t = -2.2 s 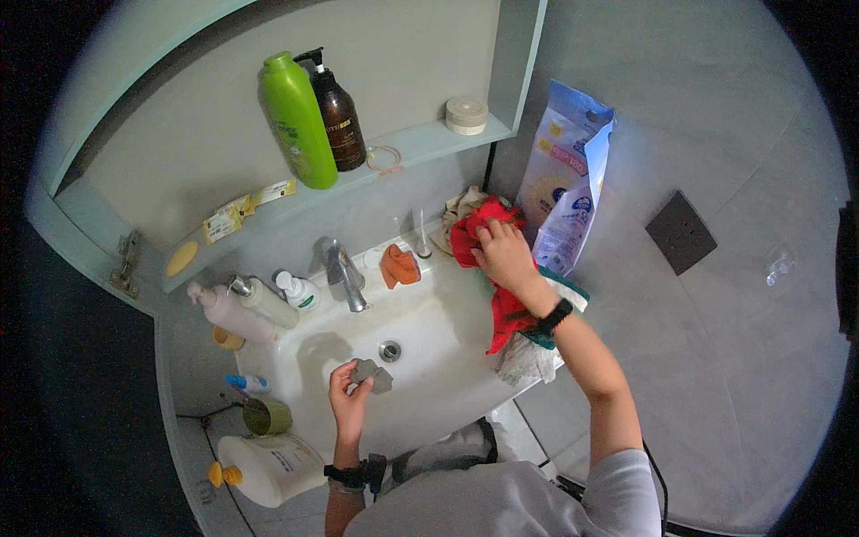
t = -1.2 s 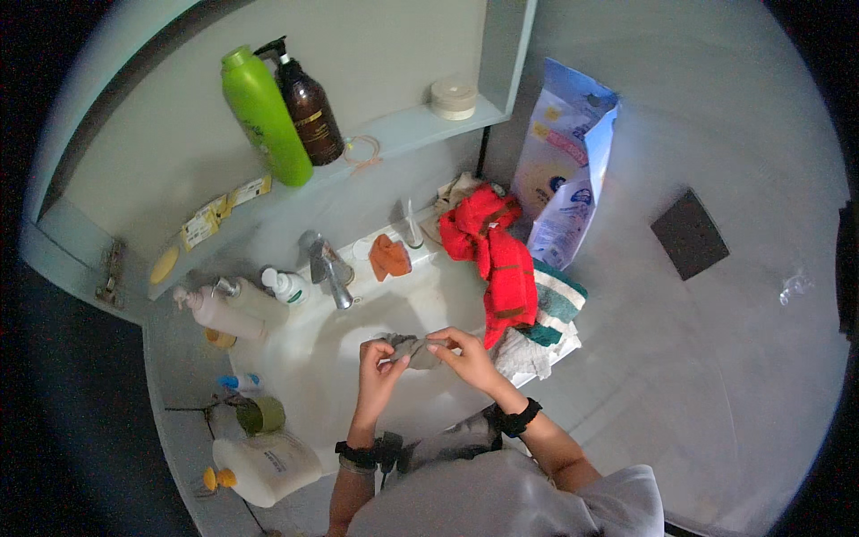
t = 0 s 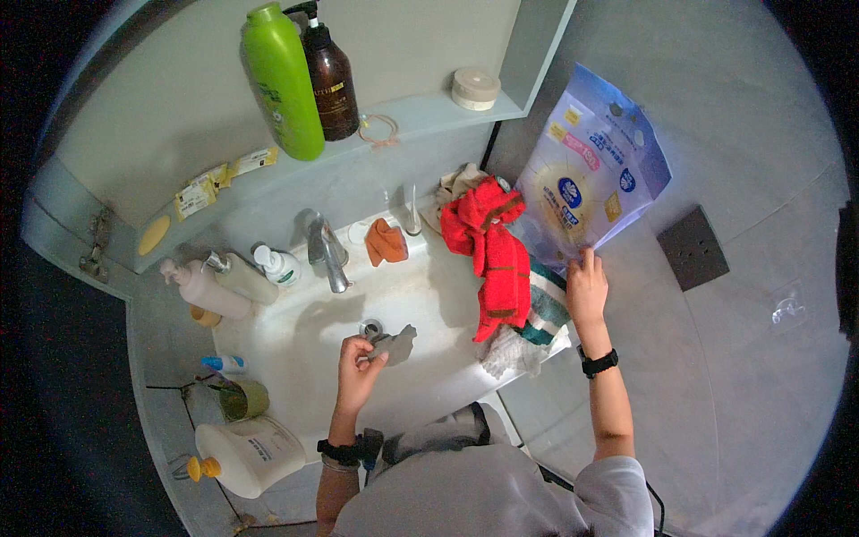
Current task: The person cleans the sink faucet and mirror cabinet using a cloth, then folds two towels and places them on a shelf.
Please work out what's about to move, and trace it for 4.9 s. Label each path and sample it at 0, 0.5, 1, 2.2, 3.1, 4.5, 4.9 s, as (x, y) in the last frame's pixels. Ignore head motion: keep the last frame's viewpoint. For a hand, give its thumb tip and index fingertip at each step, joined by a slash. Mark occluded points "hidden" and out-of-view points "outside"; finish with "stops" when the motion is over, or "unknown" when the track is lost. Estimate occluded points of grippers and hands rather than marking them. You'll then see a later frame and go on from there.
small grey-mauve cloth: (393, 348) (402, 348) (404, 351) (405, 351) (390, 357) (374, 371) (364, 382)
red towel: (493, 248) (493, 248) (493, 248) (480, 247) (442, 253) stops
left hand: (384, 356)/(370, 349) (393, 358)/(380, 350) (395, 361)/(380, 353) (395, 363)/(380, 355) (383, 369)/(372, 360) (362, 376)/(348, 365) (344, 385)/(337, 373)
right hand: (573, 273)/(573, 268) (568, 277)/(568, 270) (549, 273)/(549, 271) (505, 325)/(500, 310) (411, 343)/(407, 334) (386, 366)/(399, 356) (388, 380)/(391, 370)

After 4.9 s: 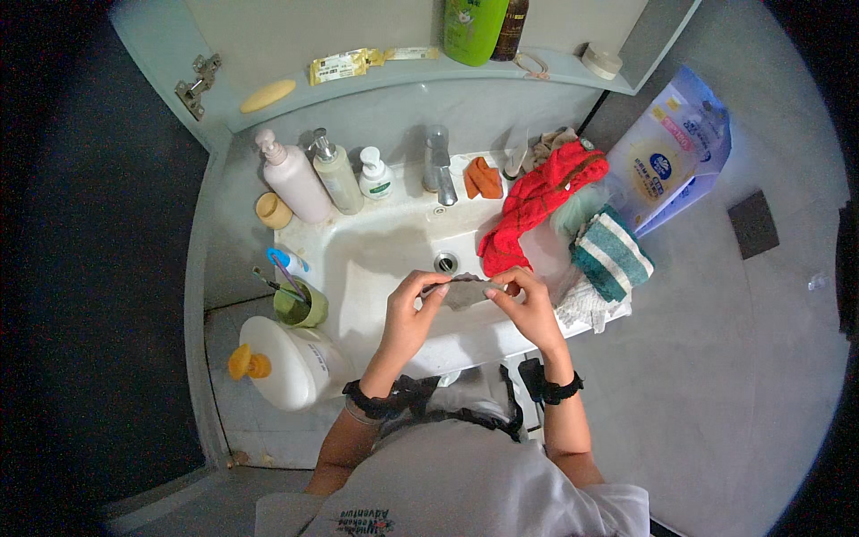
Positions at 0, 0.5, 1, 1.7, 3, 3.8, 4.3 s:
small grey-mauve cloth: (467, 290) (508, 290) (583, 333) (630, 349) (635, 354) (654, 375) (648, 369)
left hand: (447, 290)/(443, 275) (497, 311)/(489, 291) (582, 341)/(580, 333) (604, 358)/(599, 353) (564, 318)/(565, 311) (649, 364)/(659, 345) (639, 370)/(642, 349)
right hand: (490, 293)/(495, 284) (506, 299)/(501, 294) (591, 335)/(592, 326) (663, 333)/(659, 333) (671, 368)/(672, 359) (665, 358)/(668, 351) (654, 359)/(653, 352)

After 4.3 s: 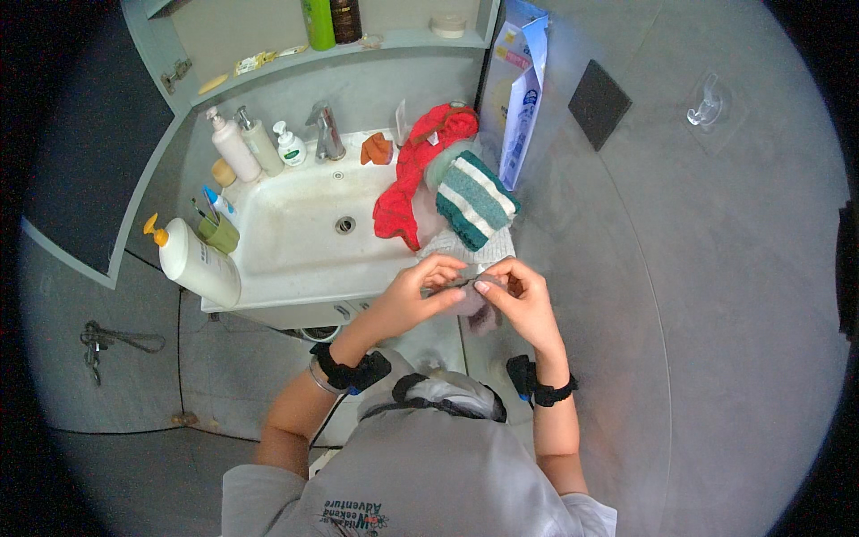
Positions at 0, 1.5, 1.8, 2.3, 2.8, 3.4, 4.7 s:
small grey-mauve cloth: (475, 299) (448, 257) (473, 310) (471, 291) (462, 294) (419, 267) outside
left hand: (459, 298)/(463, 272) (435, 223)/(438, 227) (466, 261)/(467, 269) (420, 254)/(455, 275) (421, 276)/(437, 264) (388, 255)/(386, 235) (180, 1)/outside
right hand: (479, 285)/(483, 280) (482, 312)/(490, 293) (532, 272)/(485, 265) (490, 275)/(479, 267) (513, 283)/(491, 276) (469, 250)/(442, 234) outside

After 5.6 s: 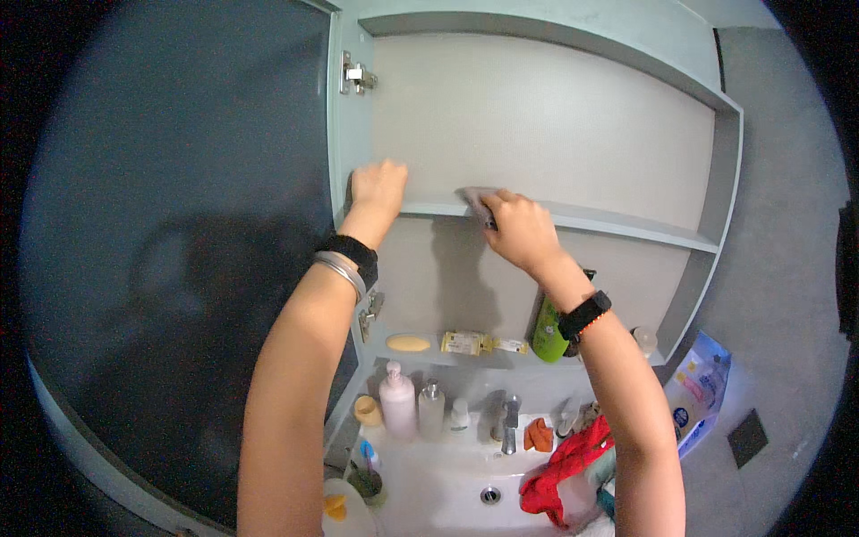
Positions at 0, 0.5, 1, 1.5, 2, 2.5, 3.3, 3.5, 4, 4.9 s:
small grey-mauve cloth: (478, 203) (477, 202) (485, 206) (456, 148) (373, 195) (380, 188) (382, 186) (430, 186) (485, 188) (433, 184)
clear plastic soap dish: (414, 273) (430, 314) hidden hidden hidden hidden hidden hidden hidden hidden
left hand: (388, 179)/(389, 179) (425, 316)/(424, 309) (420, 328)/(421, 321) (418, 294)/(416, 285) (392, 275)/(385, 258) (380, 226)/(369, 209) (421, 187)/(413, 182) (467, 201)/(455, 188) (531, 209)/(516, 198) (432, 196)/(421, 192)
right hand: (493, 221)/(492, 203) (488, 217)/(490, 203) (494, 218)/(498, 206) (462, 137)/(468, 146) (371, 215)/(382, 199) (376, 217)/(385, 199) (402, 220)/(403, 211) (433, 225)/(435, 213) (508, 237)/(513, 226) (415, 190)/(406, 191)

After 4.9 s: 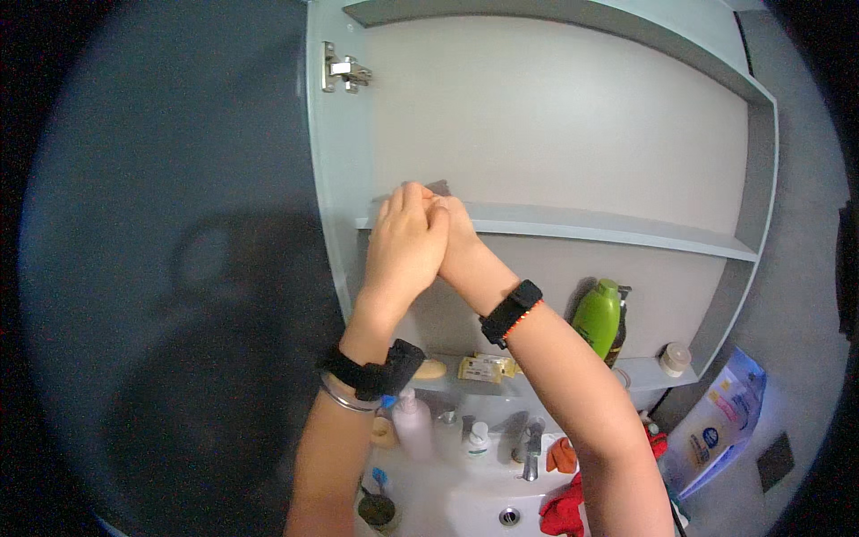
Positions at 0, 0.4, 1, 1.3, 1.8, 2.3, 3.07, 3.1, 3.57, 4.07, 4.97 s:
small grey-mauve cloth: (438, 189) (490, 189) (574, 194) (615, 201) (614, 203) (593, 196) (662, 206) (664, 206) (696, 212) (721, 236) (720, 237)
left hand: (435, 204)/(423, 199) (500, 210)/(484, 200) (629, 224)/(612, 208) (666, 229)/(650, 216) (629, 227)/(609, 212) (619, 226)/(603, 210) (699, 237)/(683, 218) (702, 237)/(686, 218) (734, 243)/(718, 225) (724, 242)/(707, 225) (668, 270)/(674, 242)
right hand: (418, 197)/(407, 198) (454, 215)/(457, 208) (579, 234)/(572, 219) (623, 240)/(618, 227) (575, 234)/(570, 223) (554, 217)/(555, 210) (652, 240)/(650, 227) (655, 241)/(653, 227) (688, 247)/(690, 228) (729, 264)/(726, 246) (729, 259)/(725, 250)

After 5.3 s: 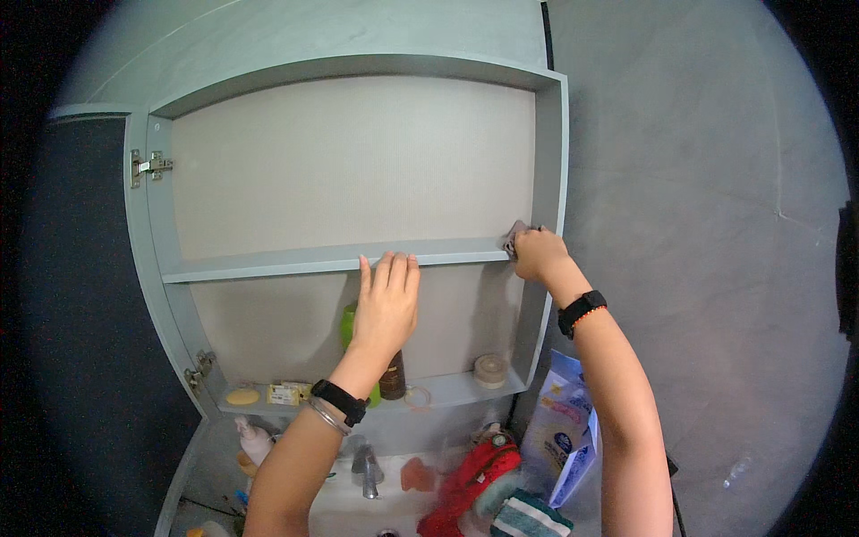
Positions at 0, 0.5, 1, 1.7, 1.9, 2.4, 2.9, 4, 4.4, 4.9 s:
small grey-mauve cloth: (514, 239) (518, 240) (559, 252) (530, 523) outside outside outside outside stops
green and white striped towel: (529, 518) (529, 518) (529, 518) (529, 518) (529, 518) (529, 518) (529, 518) (534, 526) (514, 528) outside
left hand: (406, 296)/(410, 260) (395, 282)/(397, 250) (398, 284)/(400, 251) outside/(476, 529) outside outside/(455, 536) outside outside outside outside/(400, 535)
right hand: (527, 259)/(526, 248) (534, 252)/(531, 243) (579, 236)/(577, 239) (543, 531)/(545, 518) outside/(517, 536) outside outside outside/(584, 528) outside/(562, 529) outside/(497, 525)

